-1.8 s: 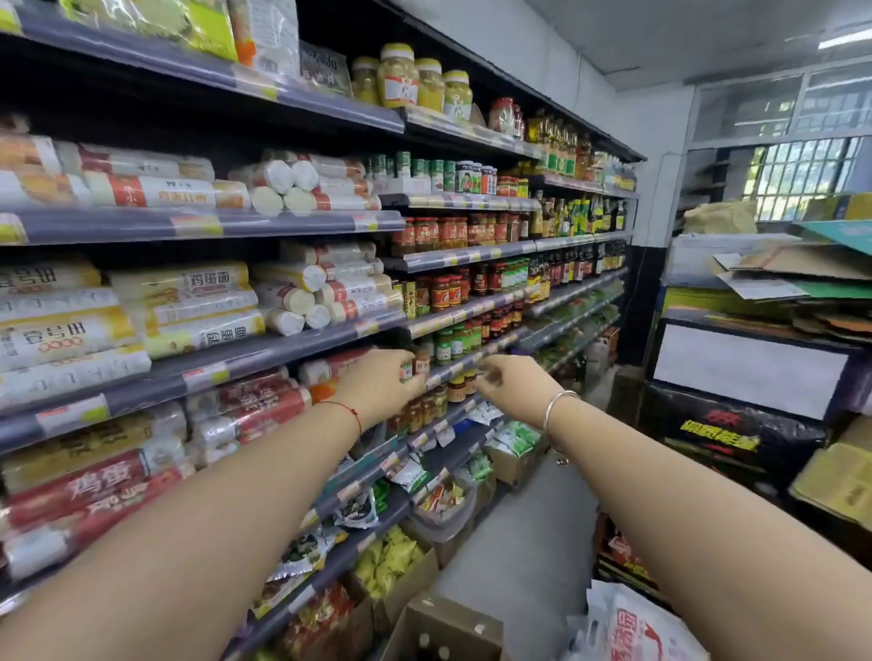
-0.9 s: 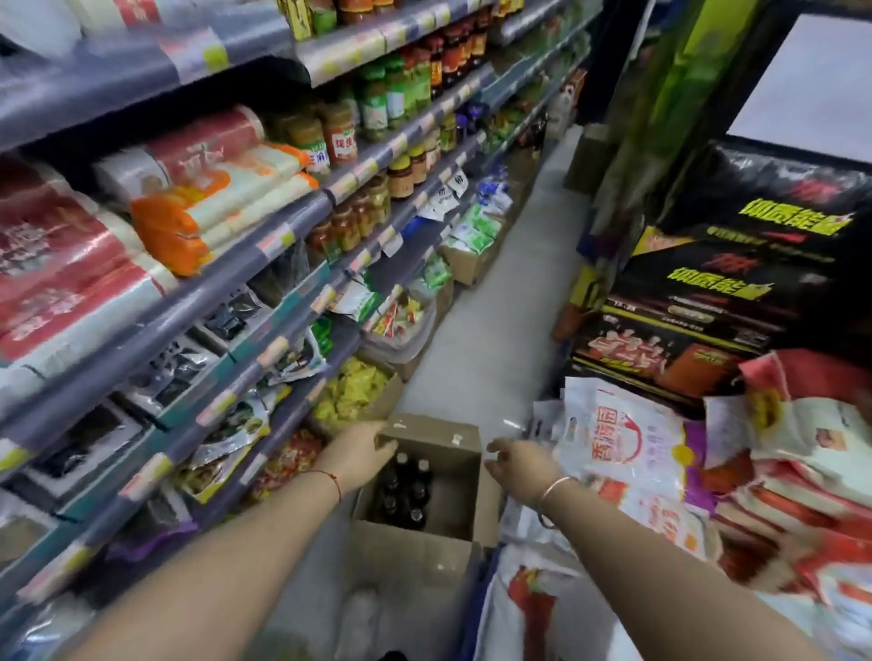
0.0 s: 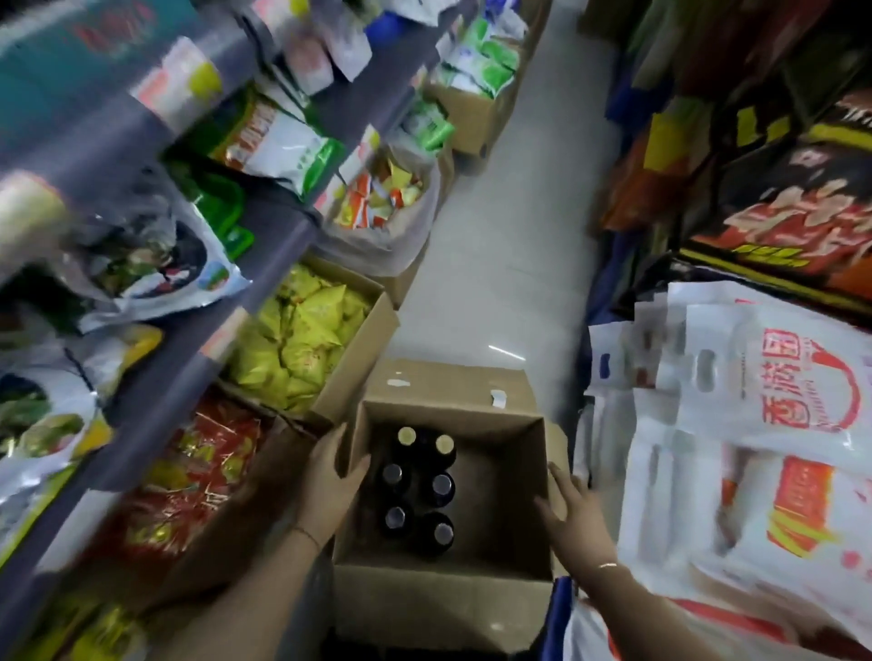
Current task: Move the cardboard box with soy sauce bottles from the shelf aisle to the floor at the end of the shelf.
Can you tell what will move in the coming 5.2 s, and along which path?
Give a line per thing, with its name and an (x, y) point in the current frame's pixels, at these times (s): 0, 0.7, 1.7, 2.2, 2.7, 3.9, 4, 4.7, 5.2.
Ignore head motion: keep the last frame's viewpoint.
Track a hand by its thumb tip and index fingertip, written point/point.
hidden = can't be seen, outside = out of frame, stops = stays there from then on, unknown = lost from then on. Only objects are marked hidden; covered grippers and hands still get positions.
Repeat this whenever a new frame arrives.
open cardboard box: (447, 500) (446, 503) (537, 380) outside outside outside outside outside outside
left hand: (369, 463)/(346, 431) (358, 483)/(353, 437) (399, 360)/(396, 302) outside outside outside outside outside outside
right hand: (533, 502)/(545, 465) (529, 506)/(546, 456) (662, 407)/(676, 339) outside outside outside outside outside outside

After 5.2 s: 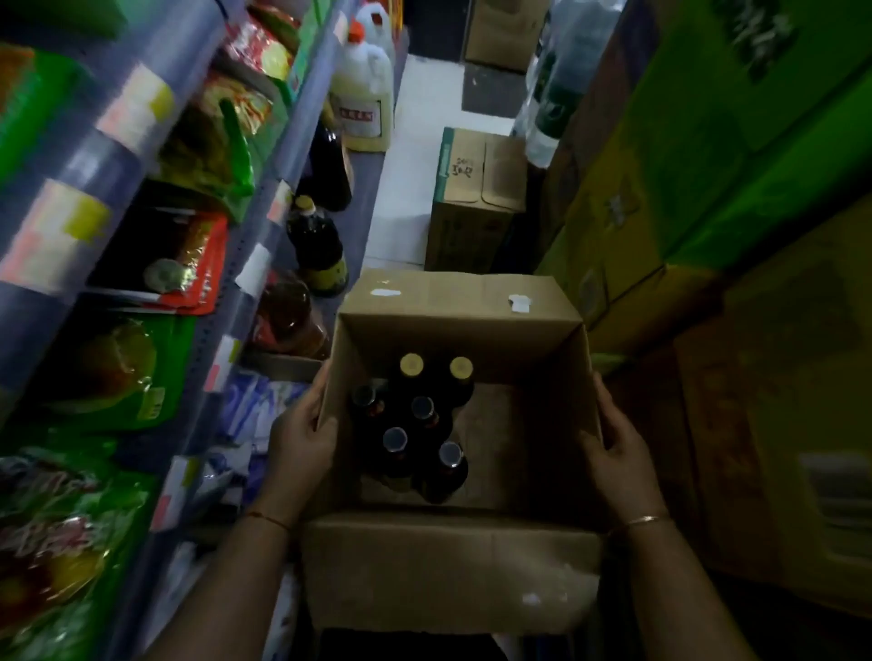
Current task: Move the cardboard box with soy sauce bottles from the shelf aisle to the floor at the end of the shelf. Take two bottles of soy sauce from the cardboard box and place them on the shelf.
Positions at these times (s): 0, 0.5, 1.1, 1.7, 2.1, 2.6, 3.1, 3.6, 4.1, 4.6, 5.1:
open cardboard box: (456, 439) (434, 455) (444, 446) (432, 438) (438, 439) stops
soy sauce bottle with bright yellow label: (395, 454) (395, 454) (395, 454) (395, 454) (395, 454) (395, 454) (395, 454) (404, 458) (410, 454) (415, 453) (369, 317)
soy sauce bottle with bright yellow label: (444, 470) (444, 470) (444, 470) (444, 470) (444, 470) (444, 470) (444, 470) (435, 465) (439, 465) (456, 457) (495, 289)
left hand: (328, 415)/(326, 358) (322, 433)/(314, 385) (355, 430)/(350, 392) (351, 423)/(345, 390) (363, 430)/(357, 398) (368, 428)/(358, 395) (375, 436)/(367, 414) (415, 468)/(409, 440) (415, 460)/(415, 439) (424, 455)/(426, 434) (429, 285)/(395, 268)
right hand: (580, 429)/(591, 367) (541, 443)/(551, 388) (527, 434)/(531, 392) (505, 431)/(512, 396) (505, 434)/(513, 403) (504, 437)/(513, 404) (505, 445)/(508, 418) (434, 482)/(435, 451) (436, 476)/(433, 457) (454, 462)/(454, 449) (492, 269)/(529, 259)

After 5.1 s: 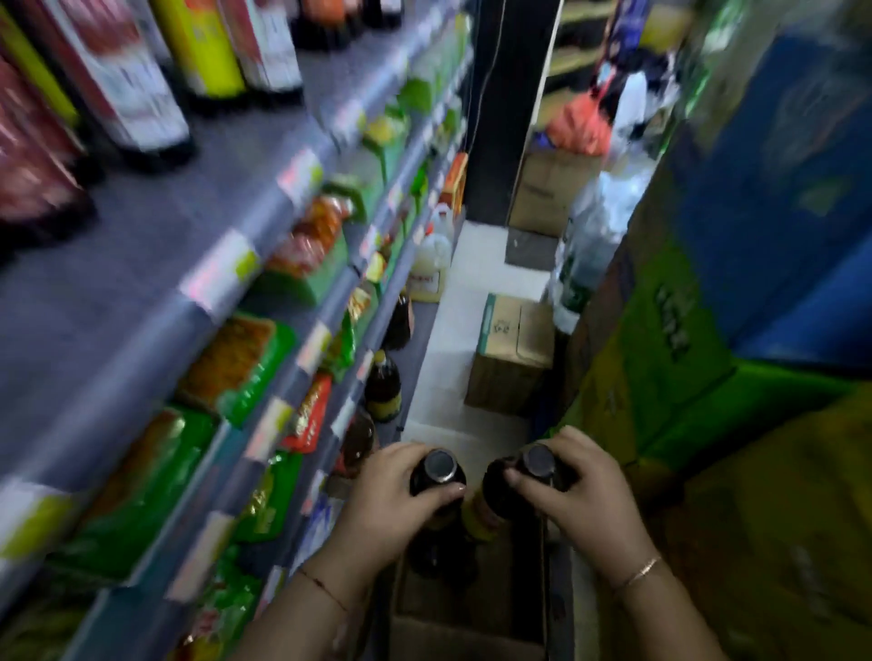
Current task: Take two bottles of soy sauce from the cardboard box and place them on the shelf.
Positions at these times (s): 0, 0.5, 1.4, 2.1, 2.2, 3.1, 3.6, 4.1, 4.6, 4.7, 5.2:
soy sauce bottle with bright yellow label: (436, 502) hidden hidden hidden hidden hidden hidden outside outside outside outside
soy sauce bottle with bright yellow label: (507, 491) hidden hidden outside outside outside outside outside outside outside outside
left hand: (470, 489)/(452, 469) outside unknown

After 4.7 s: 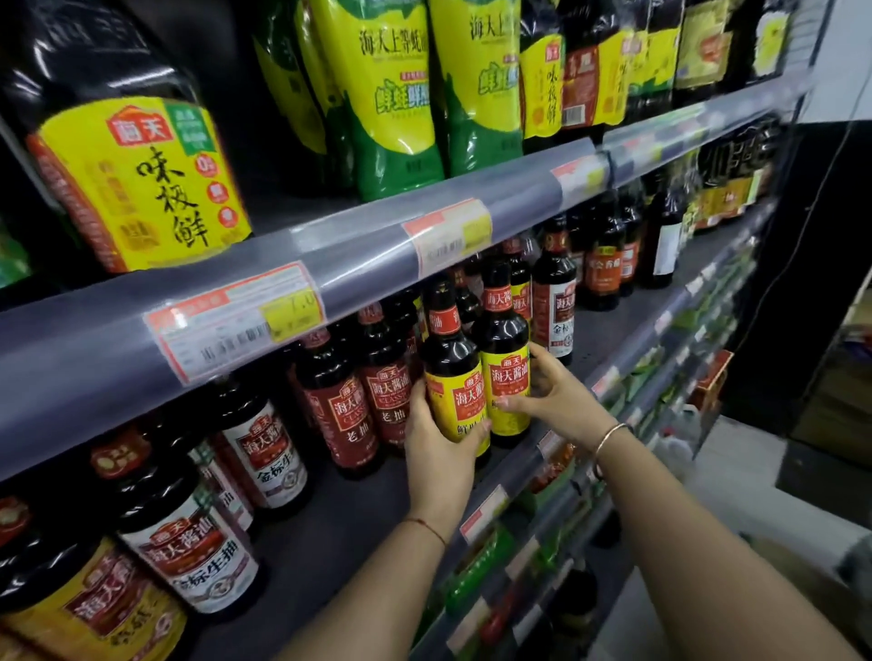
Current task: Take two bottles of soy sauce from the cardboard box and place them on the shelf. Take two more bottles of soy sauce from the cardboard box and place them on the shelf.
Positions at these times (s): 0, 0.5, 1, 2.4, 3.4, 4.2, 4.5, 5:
soy sauce bottle with amber label: hidden hidden hidden outside outside (514, 618) (436, 528) (333, 486)
soy sauce bottle with amber label: hidden hidden hidden outside outside outside (503, 520) (388, 452)
left hand: (493, 424)/(432, 372) (495, 420)/(423, 367) (559, 576)/(547, 527) outside outside (547, 580)/(542, 545) (435, 451)/(433, 418) (315, 402)/(304, 382)
right hand: (498, 406)/(506, 347) (504, 401)/(517, 353) (575, 569)/(578, 535) outside outside (598, 578)/(597, 540) (486, 416)/(478, 404) (359, 368)/(352, 359)

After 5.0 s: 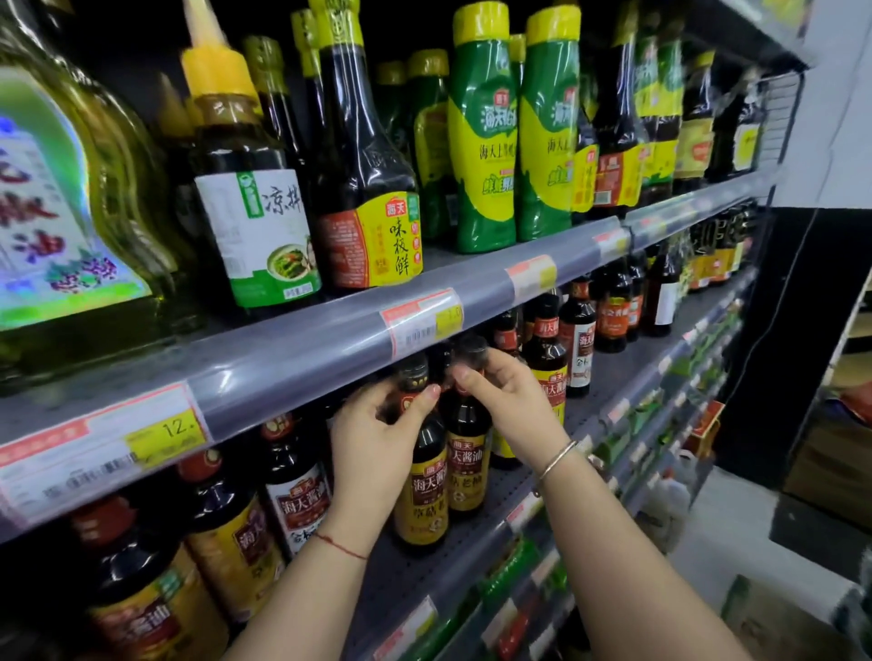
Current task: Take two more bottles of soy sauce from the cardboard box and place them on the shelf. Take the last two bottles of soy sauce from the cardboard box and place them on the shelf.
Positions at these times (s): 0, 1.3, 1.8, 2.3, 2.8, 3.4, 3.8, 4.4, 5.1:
soy sauce bottle with amber label: (421, 463) (399, 463) (412, 439) (416, 432) (420, 441) stops
soy sauce bottle with amber label: (466, 439) (447, 438) (456, 421) (458, 414) stops
left hand: (439, 386)/(429, 373) (446, 527)/(384, 465) (453, 493)/(400, 441) (455, 488)/(399, 438) (464, 510)/(425, 465) outside outside outside outside
right hand: (458, 368)/(449, 363) (442, 509)/(474, 434) (456, 472)/(470, 411) (459, 470)/(476, 420) (502, 511)/(505, 485) outside outside outside outside

